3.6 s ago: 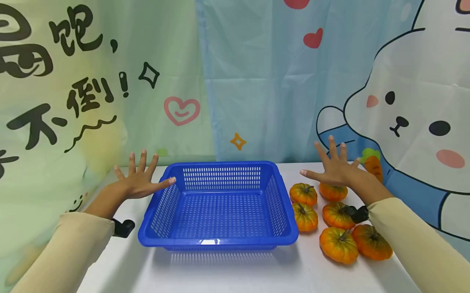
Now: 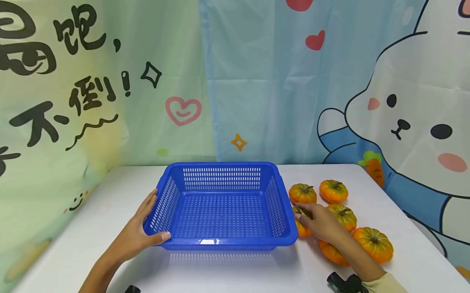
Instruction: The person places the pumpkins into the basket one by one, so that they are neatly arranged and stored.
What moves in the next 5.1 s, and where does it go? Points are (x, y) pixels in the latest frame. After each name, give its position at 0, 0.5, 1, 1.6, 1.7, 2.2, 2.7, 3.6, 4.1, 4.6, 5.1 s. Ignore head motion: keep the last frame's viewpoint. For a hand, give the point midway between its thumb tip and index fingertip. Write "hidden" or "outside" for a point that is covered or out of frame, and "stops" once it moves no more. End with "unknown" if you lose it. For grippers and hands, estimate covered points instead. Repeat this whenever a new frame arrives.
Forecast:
small orange pumpkin: (302, 223) (302, 222) (302, 217) (311, 198) (313, 194) (295, 180) (274, 175) (231, 174) (217, 178) (206, 191) (192, 209)
right hand: (299, 208) (300, 209) (303, 202) (318, 183) (319, 180) (302, 169) (279, 163) (234, 163) (221, 168) (207, 182) (193, 199)

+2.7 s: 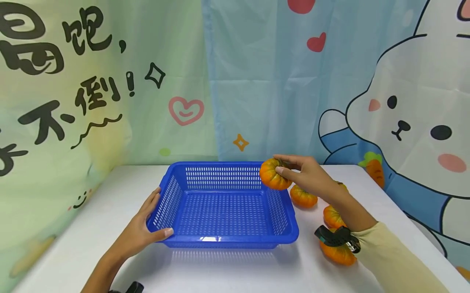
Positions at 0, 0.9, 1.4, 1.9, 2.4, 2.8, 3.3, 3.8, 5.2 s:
small orange pumpkin: (275, 174) (233, 173) (220, 177) (209, 190) (195, 207) (186, 219) (179, 224) (183, 226) (183, 225)
right hand: (280, 163) (236, 162) (223, 167) (209, 181) (195, 198) (187, 210) (182, 217) (188, 217) (205, 193)

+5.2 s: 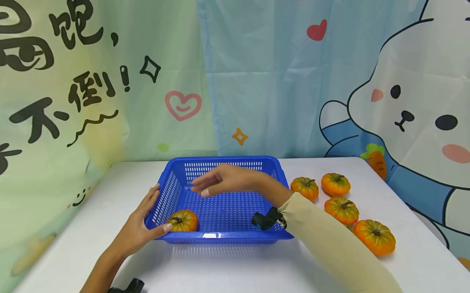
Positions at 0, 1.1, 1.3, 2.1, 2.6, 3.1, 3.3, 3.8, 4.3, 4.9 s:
large orange pumpkin: (340, 243) (340, 243) (340, 243) (340, 243) (340, 243) (340, 243) (340, 243) (340, 243) (340, 243) (330, 246)
right hand: (203, 190) (240, 190) (246, 190) (274, 195) (294, 203) (316, 209) (329, 211) (357, 217) (353, 223) (335, 226)

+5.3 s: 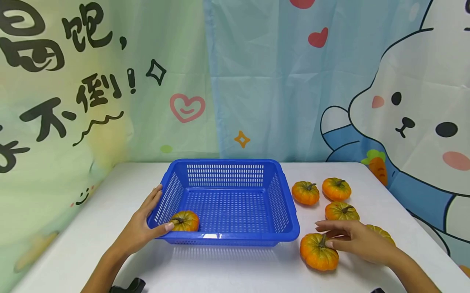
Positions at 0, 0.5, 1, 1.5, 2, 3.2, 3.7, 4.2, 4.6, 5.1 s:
large orange pumpkin: (319, 251) (318, 253) (318, 252) (317, 247) (320, 230) (295, 204) (285, 196) (274, 194) (268, 191) (255, 188)
right hand: (322, 231) (317, 234) (316, 237) (316, 231) (322, 214) (301, 191) (292, 184) (280, 181) (274, 180) (261, 177)

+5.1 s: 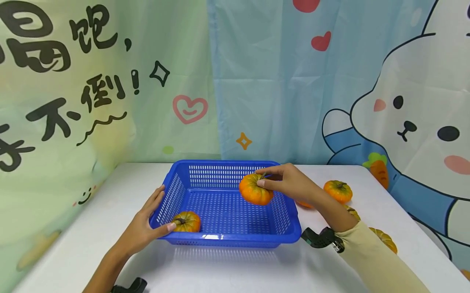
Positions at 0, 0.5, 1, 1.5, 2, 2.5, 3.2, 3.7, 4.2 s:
large orange pumpkin: (256, 189) (257, 187) (249, 182) (238, 186) (238, 199) (231, 209) (233, 220) (233, 224) (230, 225)
right hand: (262, 178) (262, 176) (253, 172) (242, 177) (239, 190) (233, 200) (234, 211) (238, 214) (238, 216)

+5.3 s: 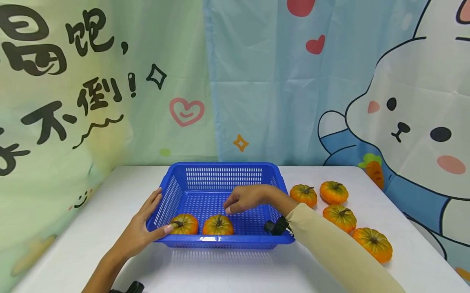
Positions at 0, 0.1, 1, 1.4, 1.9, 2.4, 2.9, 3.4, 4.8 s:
small orange pumpkin: (303, 196) (303, 196) (303, 196) (303, 196) (303, 196) (303, 196) (303, 196) (303, 196) (294, 198)
right hand: (231, 209) (231, 207) (246, 182) (259, 175) (277, 176) (290, 171) (298, 170) (304, 173) (293, 186)

